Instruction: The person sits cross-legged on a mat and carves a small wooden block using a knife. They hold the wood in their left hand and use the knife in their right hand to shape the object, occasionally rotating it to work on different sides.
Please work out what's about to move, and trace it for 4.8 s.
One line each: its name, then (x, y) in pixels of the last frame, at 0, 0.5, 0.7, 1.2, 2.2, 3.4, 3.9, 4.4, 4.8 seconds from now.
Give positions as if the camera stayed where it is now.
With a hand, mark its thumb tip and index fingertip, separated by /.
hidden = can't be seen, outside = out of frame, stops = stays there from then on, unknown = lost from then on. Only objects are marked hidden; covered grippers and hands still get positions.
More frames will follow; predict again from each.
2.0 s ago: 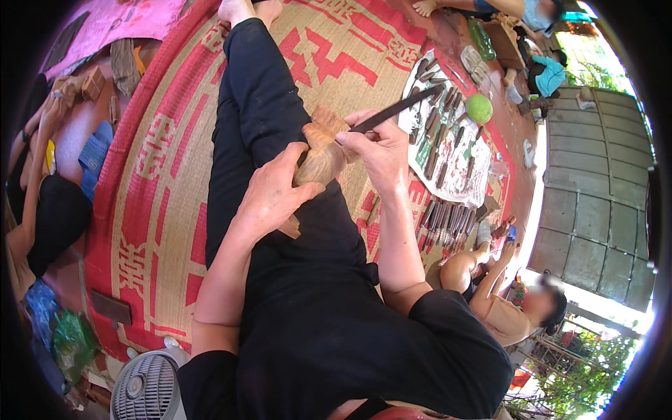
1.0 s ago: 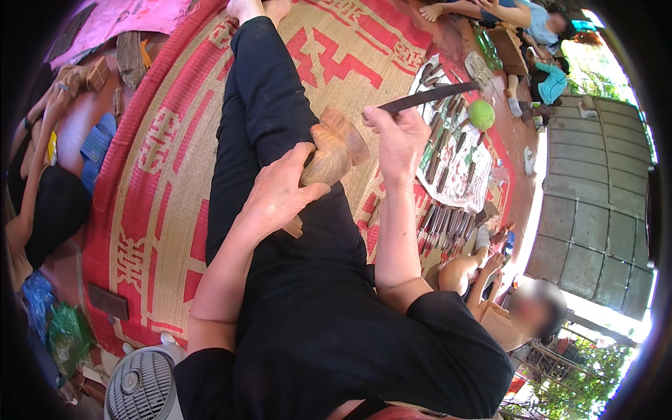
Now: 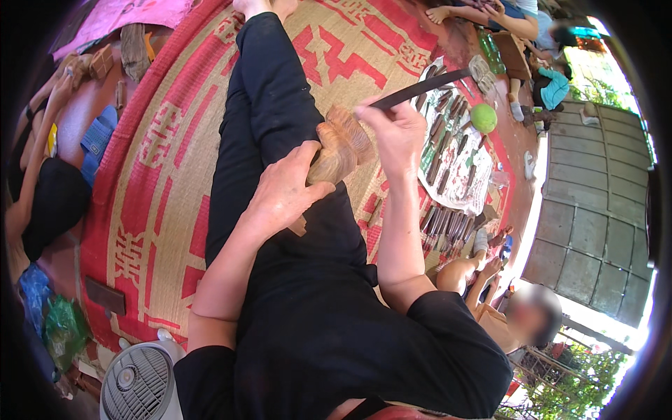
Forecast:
long dark carving knife: (416, 89) (383, 90) (404, 83) (421, 74) (376, 70) (414, 66) (407, 66) (404, 70) (415, 70)
right hand: (361, 111)/(365, 103) (350, 115)/(353, 107) (355, 106)/(358, 100) (362, 97)/(367, 92) (342, 102)/(347, 105) (367, 96)/(370, 93) (361, 98)/(363, 94) (361, 105)/(363, 99) (366, 103)/(368, 100)

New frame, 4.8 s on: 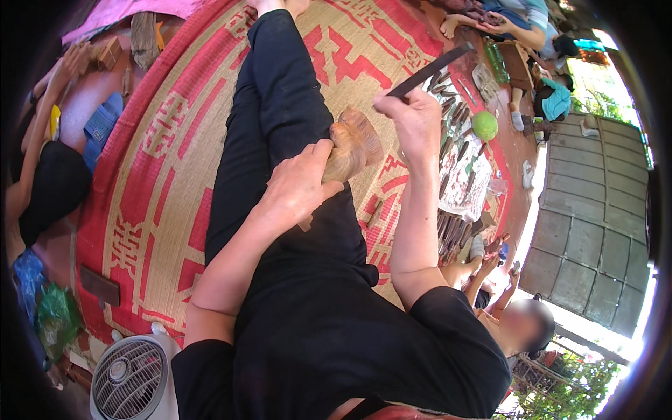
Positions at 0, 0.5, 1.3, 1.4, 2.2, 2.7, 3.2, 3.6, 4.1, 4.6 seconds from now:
long dark carving knife: (423, 75) (398, 80) (430, 87) (407, 98) (438, 96) (415, 101) (412, 115) (406, 111) (418, 112) (442, 113)
right hand: (374, 103)/(376, 100) (361, 112)/(364, 106) (376, 110)/(380, 102) (364, 123)/(369, 112) (383, 110)/(386, 104) (370, 121)/(375, 112) (368, 134)/(375, 126) (369, 128)/(374, 121) (381, 127)/(383, 123) (391, 122)/(393, 119)

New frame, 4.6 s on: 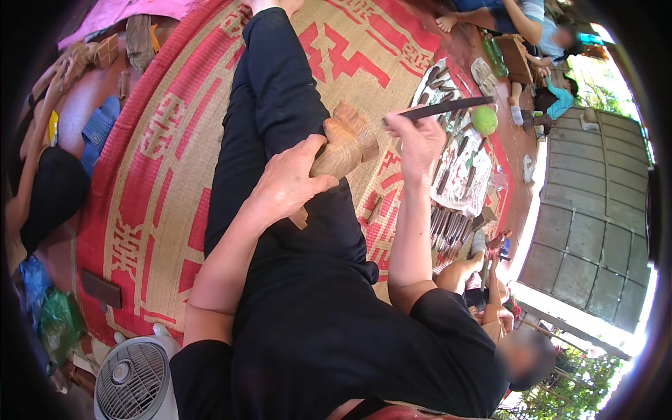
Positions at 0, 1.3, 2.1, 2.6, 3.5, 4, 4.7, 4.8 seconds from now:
long dark carving knife: (439, 108) (438, 125) (421, 148) (453, 134) (445, 113) (441, 107) (414, 104) (440, 100)
left hand: (335, 182)/(320, 152) (333, 181)/(319, 148) (333, 180)/(322, 149) (352, 159)/(342, 152) (347, 168)/(338, 158) stops
right hand: (388, 118)/(390, 115) (388, 130)/(391, 127) (375, 147)/(381, 142) (401, 132)/(409, 131) (397, 117)/(400, 114) (393, 114)/(397, 111) (380, 118)/(382, 113) (391, 111)/(394, 108)

